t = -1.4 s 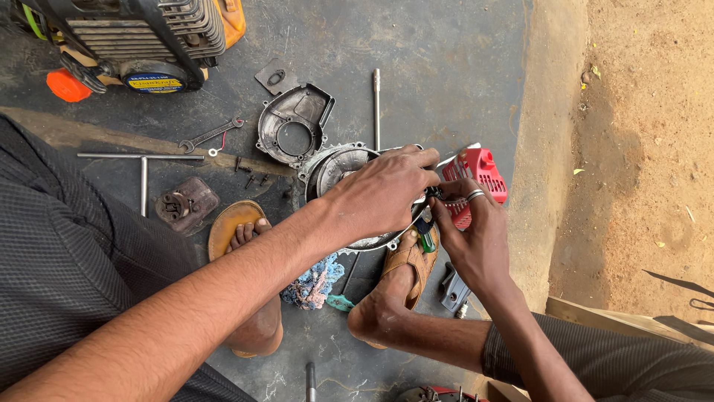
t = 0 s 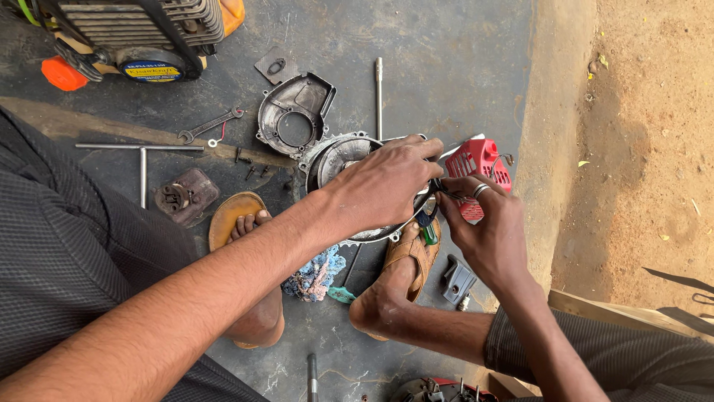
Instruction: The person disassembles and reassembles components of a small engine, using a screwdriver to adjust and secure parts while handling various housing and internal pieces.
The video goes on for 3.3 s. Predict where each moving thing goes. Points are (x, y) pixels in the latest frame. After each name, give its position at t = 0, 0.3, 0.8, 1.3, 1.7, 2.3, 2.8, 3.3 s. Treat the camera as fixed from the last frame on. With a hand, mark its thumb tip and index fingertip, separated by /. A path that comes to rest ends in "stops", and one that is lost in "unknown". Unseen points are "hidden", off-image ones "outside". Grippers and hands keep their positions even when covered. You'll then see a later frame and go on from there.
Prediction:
ignition coil with black wires: (433, 190) (433, 191) (433, 189) (430, 188) (432, 190) (434, 188) (429, 187) (428, 172)
left hand: (412, 183)/(434, 178) (411, 186)/(431, 182) (409, 185)/(428, 184) (407, 184)/(432, 175) (409, 186)/(429, 182) (410, 182)/(433, 177) (403, 180)/(434, 174) (403, 146)/(412, 128)
right hand: (438, 197)/(443, 182) (441, 197)/(446, 185) (443, 193)/(447, 183) (432, 196)/(440, 185) (437, 199)/(442, 182) (444, 189)/(447, 180) (440, 186)/(447, 180) (441, 182)/(442, 178)

